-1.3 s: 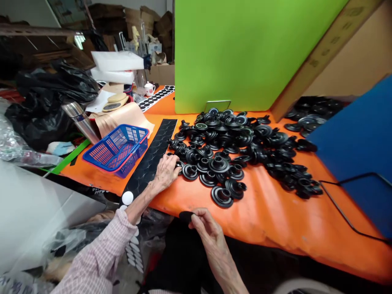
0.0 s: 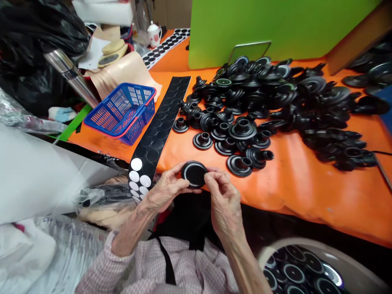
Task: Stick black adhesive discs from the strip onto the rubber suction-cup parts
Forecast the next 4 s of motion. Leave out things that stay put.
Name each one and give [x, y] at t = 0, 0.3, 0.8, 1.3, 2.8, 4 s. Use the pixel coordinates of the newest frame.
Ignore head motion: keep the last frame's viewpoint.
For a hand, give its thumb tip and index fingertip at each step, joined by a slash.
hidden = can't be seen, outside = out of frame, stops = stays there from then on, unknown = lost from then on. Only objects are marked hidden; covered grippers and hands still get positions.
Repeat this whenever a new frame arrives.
long strip of black adhesive discs: [154, 140] [154, 140] [154, 140] [154, 140] [148, 148] [156, 140]
black rubber suction cup: [194, 174] [193, 173] [191, 175] [188, 175] [115, 128] [115, 128]
black adhesive disc: hidden hidden [149, 168] [149, 168] [146, 168] [208, 159]
left hand: [196, 182]/[199, 162] [196, 182]/[198, 164] [192, 174]/[196, 165] [189, 174]/[190, 165] [143, 168]/[147, 163] [206, 156]/[206, 156]
right hand: [207, 173]/[203, 179] [205, 174]/[202, 179] [201, 176]/[200, 179] [197, 177]/[194, 180] [147, 175]/[148, 167] [208, 173]/[199, 167]

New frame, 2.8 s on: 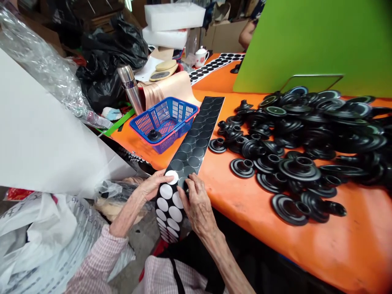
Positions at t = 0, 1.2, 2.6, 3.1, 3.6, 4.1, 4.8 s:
long strip of black adhesive discs: [187, 162] [202, 155] stops
black rubber suction cup: [243, 167] [243, 167] [243, 167] [243, 167] [244, 166] [233, 177] [240, 201]
black adhesive disc: [184, 182] [266, 195] [250, 200] [260, 216] [303, 214] [290, 217] [268, 211]
white round backing paper: hidden [252, 192] [239, 197] hidden hidden hidden hidden
left hand: [178, 179]/[180, 175] [262, 190]/[256, 188] [248, 195]/[233, 186] [237, 217]/[245, 213] [268, 180]/[261, 181] [242, 166]/[243, 170] [260, 214]/[254, 195]
right hand: [179, 188]/[181, 179] [254, 208]/[244, 197] [247, 206]/[236, 206] [271, 213]/[254, 222] [304, 211]/[296, 214] [291, 217]/[283, 218] [281, 212]/[270, 218]

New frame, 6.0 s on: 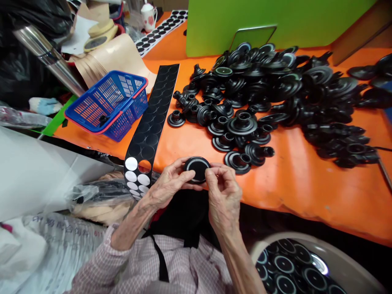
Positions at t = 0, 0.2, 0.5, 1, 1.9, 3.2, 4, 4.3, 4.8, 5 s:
black rubber suction cup: [197, 170] [195, 171] [194, 171] [155, 139] [108, 110] hidden hidden hidden hidden hidden
black rubber suction cup: [238, 162] [238, 162] [238, 162] [238, 162] [238, 162] [231, 162] [209, 170] [209, 170] [208, 171] [206, 171]
black adhesive disc: [197, 171] [196, 171] [194, 172] [151, 138] hidden hidden hidden hidden hidden hidden
black adhesive disc: hidden hidden [135, 151] [136, 151] [136, 151] [266, 196] [214, 171] [212, 170] [210, 171] [208, 171]
left hand: [197, 172]/[200, 162] [197, 169]/[197, 162] [196, 171]/[194, 162] [152, 128]/[153, 124] [135, 157]/[139, 154] [235, 155]/[227, 152] [203, 163]/[211, 158] [204, 165]/[211, 158] [205, 166]/[208, 161] [207, 168]/[203, 161]
right hand: [209, 169]/[207, 174] [206, 169]/[206, 175] [204, 171]/[205, 175] [154, 129]/[159, 139] [137, 154]/[140, 150] [272, 200]/[263, 199] [228, 171]/[222, 177] [225, 171]/[220, 175] [221, 172]/[217, 176] [219, 172]/[217, 177]

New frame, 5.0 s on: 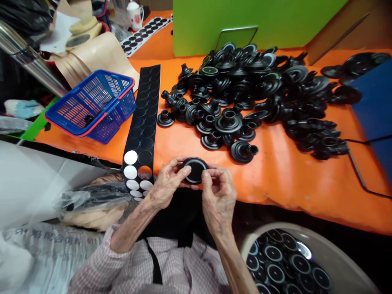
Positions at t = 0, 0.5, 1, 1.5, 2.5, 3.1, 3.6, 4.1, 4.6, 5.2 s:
long strip of black adhesive discs: [142, 131] [142, 131] [142, 131] [140, 141] [140, 140] [137, 136] stops
black rubber suction cup: [195, 170] [189, 168] [94, 85] [95, 108] hidden hidden hidden hidden hidden hidden
black rubber suction cup: [243, 151] [243, 151] [243, 151] [243, 151] [243, 151] [243, 151] [243, 151] [250, 153] [201, 163] [201, 172]
black adhesive disc: [195, 171] [189, 168] [80, 77] hidden hidden hidden hidden hidden hidden hidden
black adhesive disc: hidden [143, 156] [143, 156] [147, 159] [161, 152] [188, 164] [198, 176] [265, 191] [223, 179] [202, 173]
white round backing paper: hidden hidden hidden hidden [159, 152] [168, 179] hidden hidden hidden hidden
left hand: [194, 167]/[192, 160] [190, 166]/[188, 160] [64, 71]/[72, 75] [136, 163]/[133, 162] [133, 165]/[131, 162] [167, 175]/[163, 187] [202, 169]/[200, 172] [253, 155]/[253, 148] [203, 163]/[205, 161] [202, 178]/[206, 164]
right hand: [206, 171]/[205, 175] [200, 170]/[201, 168] [110, 80]/[110, 83] [146, 167]/[145, 158] [164, 150]/[162, 158] [198, 164]/[192, 170] [208, 179]/[203, 173] [281, 196]/[267, 193] [238, 179]/[232, 182] [215, 171]/[211, 177]

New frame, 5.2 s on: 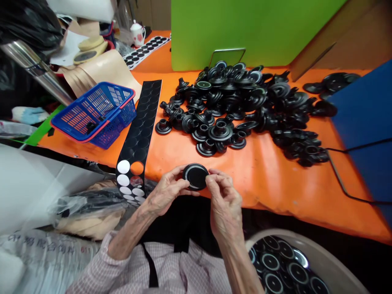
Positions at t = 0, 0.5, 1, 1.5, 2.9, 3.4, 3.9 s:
black rubber suction cup: [195, 176] [195, 176] [196, 176] [194, 175] [102, 117] stops
left hand: [196, 181]/[200, 169] [194, 181]/[198, 169] [193, 181]/[200, 170] [192, 178]/[199, 171] [112, 148]/[107, 147] [126, 158]/[128, 157] [125, 161]/[124, 161]
right hand: [208, 175]/[204, 181] [206, 176]/[204, 180] [206, 176]/[203, 181] [204, 175]/[203, 181] [135, 142]/[133, 140] [131, 156]/[132, 152] [145, 143]/[143, 152]

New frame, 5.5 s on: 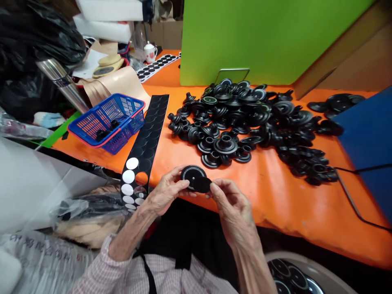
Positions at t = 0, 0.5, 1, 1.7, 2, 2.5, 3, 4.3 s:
black rubber suction cup: [193, 178] [199, 183] [197, 184] [194, 184] [190, 183] [109, 111] hidden hidden
black adhesive disc: [203, 185] [199, 184] [198, 184] [194, 184] [189, 183] [108, 109] hidden hidden
black adhesive disc: hidden hidden hidden hidden hidden hidden [149, 167] [176, 169]
left hand: [194, 181]/[194, 169] [197, 191]/[200, 174] [198, 190]/[201, 175] [196, 184]/[197, 176] [190, 182]/[190, 174] [105, 109]/[103, 105] unknown
right hand: [212, 184]/[212, 187] [210, 183]/[207, 187] [209, 183]/[206, 187] [204, 185]/[203, 186] [197, 183]/[200, 181] [128, 118]/[128, 117] [151, 173]/[148, 165] [182, 168]/[180, 172]

